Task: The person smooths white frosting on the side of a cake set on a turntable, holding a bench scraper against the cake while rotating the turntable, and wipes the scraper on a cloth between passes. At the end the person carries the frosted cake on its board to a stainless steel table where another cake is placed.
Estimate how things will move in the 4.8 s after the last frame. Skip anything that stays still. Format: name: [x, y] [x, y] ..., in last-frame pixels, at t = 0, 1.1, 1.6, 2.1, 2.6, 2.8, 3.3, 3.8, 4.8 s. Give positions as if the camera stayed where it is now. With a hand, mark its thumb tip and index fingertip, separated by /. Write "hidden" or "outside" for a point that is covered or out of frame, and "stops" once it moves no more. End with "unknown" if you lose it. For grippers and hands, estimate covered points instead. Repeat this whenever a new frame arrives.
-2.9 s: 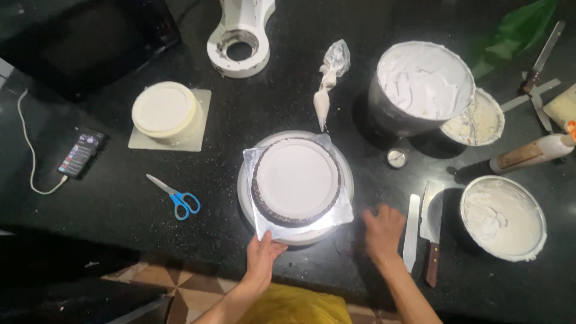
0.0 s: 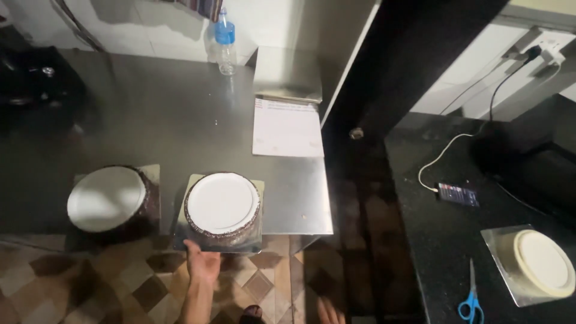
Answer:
chocolate-sided white cake on foil board: [222, 209] [228, 170] [228, 170] [228, 170] hidden hidden hidden hidden hidden
chocolate-sided white cake on foil board: [112, 202] [87, 146] [91, 230] outside outside outside outside stops
left hand: [190, 236]/[206, 223] [79, 179]/[97, 175] [105, 286]/[126, 276] outside outside outside outside outside outside

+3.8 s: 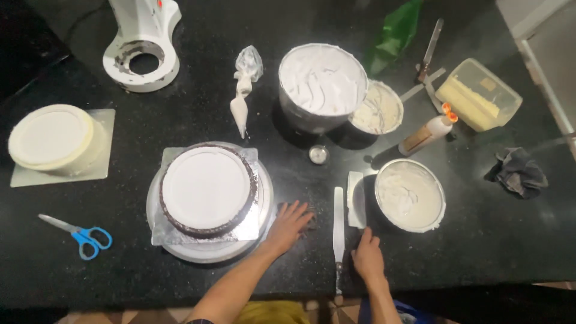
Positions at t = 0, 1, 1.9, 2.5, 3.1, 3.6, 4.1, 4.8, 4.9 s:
chocolate-sided white cake on foil board: [208, 192] [208, 192] [210, 195] [207, 199] [207, 205] [209, 205] [213, 205] [213, 194] [213, 196]
wide-bladed knife with wooden handle: [359, 216] [282, 203] [268, 209] [269, 209] [257, 216] [261, 220] [267, 222] [275, 216] [270, 213]
left hand: [305, 240]/[311, 216] [216, 256]/[226, 250] [201, 257]/[205, 252] [209, 269]/[216, 260] stops
right hand: [353, 251]/[368, 233] [295, 238]/[293, 223] [275, 235]/[271, 221] [275, 242]/[271, 228] [275, 245]/[272, 231] [277, 246]/[273, 233] stops

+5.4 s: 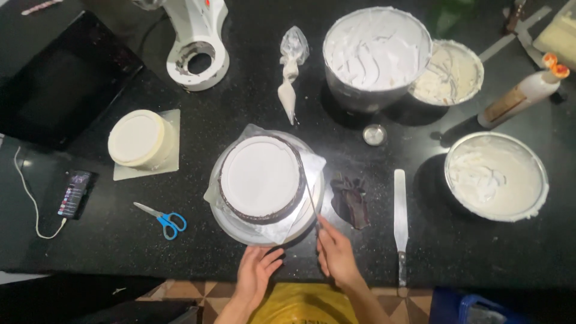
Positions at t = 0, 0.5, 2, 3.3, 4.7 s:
wide-bladed knife with wooden handle: [313, 200] [313, 201] [361, 227] [303, 221] [430, 267]
left hand: [262, 250]/[269, 241] [264, 251]/[272, 241] [245, 241]/[208, 208] [242, 244]/[210, 205] [327, 257]/[320, 236]
right hand: [328, 233]/[324, 218] [326, 233]/[323, 219] [387, 246]/[379, 229] [320, 242]/[312, 222] [427, 295]/[412, 289]

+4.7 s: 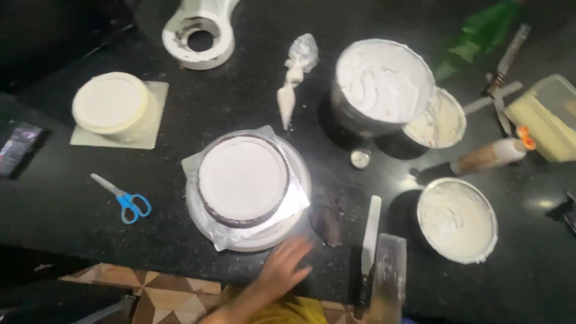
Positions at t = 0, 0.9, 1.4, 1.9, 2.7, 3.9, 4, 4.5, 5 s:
chocolate-sided white cake on foil board: [243, 181] [243, 181] [248, 177] [251, 181] [255, 188] [260, 183] stops
round cake turntable: [248, 191] [248, 191] [258, 189] [260, 189] stops
wide-bladed knife with wooden handle: [389, 283] [356, 281] [311, 206] [298, 204] [303, 206] [312, 213] [305, 210] [305, 209] [303, 213]
dark cloth: [328, 218] [336, 206] [348, 240] stops
left hand: [303, 262]/[301, 239] [340, 201]/[329, 196] [228, 244]/[238, 235] [234, 247]/[243, 243] [236, 253]/[244, 245] [238, 250]/[247, 240] [240, 252]/[251, 243] [248, 257]/[258, 247] [243, 252]/[252, 241]
right hand: [383, 310]/[369, 302] [354, 308]/[358, 295] [315, 241]/[309, 225] [307, 238]/[305, 223] [310, 242]/[308, 227] [312, 244]/[311, 229] [311, 245]/[309, 230] [311, 243]/[309, 228] [308, 243]/[302, 236]

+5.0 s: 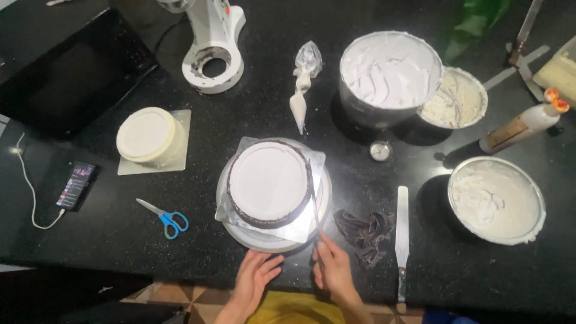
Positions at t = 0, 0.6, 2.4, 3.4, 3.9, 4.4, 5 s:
wide-bladed knife with wooden handle: [316, 211] [315, 208] [405, 263] [328, 212] [320, 205] stops
dark cloth: [364, 234] [364, 234] [353, 232] [345, 200] stops
left hand: [262, 255]/[270, 244] [266, 259]/[275, 251] [346, 240]/[334, 227] [238, 241]/[250, 237] [245, 245]/[254, 237] [250, 247]/[258, 239] [250, 250]/[259, 245]
right hand: [324, 239]/[318, 234] [322, 243]/[318, 230] [403, 304]/[399, 304] [329, 237]/[318, 241] [321, 226]/[308, 239] [321, 227]/[309, 235] [318, 226]/[306, 235]

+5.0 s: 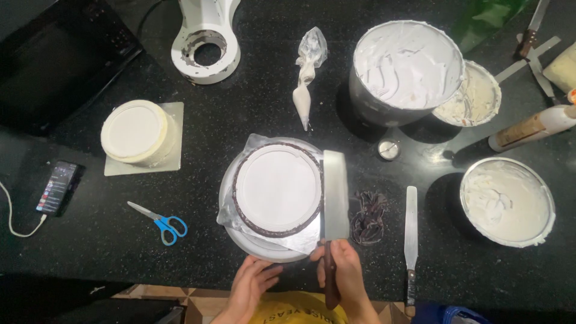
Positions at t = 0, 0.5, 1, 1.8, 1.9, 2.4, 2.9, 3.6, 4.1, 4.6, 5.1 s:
wide-bladed knife with wooden handle: [335, 217] [331, 216] [330, 218] [331, 218] [332, 217] [338, 217] [339, 216] [339, 218] [403, 202] [423, 211] [423, 211]
dark cloth: [370, 217] [370, 217] [370, 217] [370, 217] [370, 217] [370, 217] [370, 217] [370, 217] [370, 217] [379, 244] [424, 307]
left hand: [259, 263]/[268, 256] [263, 266]/[272, 257] [262, 263]/[271, 255] [261, 265]/[269, 259] [264, 265]/[272, 255] [255, 259]/[263, 251] [257, 263]/[267, 254] [265, 264]/[274, 256] [247, 258]/[254, 247] [322, 290]/[323, 270] [381, 282]/[384, 270]
right hand: [333, 239]/[320, 247] [331, 238]/[318, 246] [332, 241]/[321, 244] [332, 241]/[320, 246] [334, 242]/[321, 245] [337, 242]/[324, 245] [336, 241]/[322, 253] [340, 241]/[327, 245] [399, 230]/[405, 214] [397, 241]/[394, 238] [482, 248]/[468, 249]

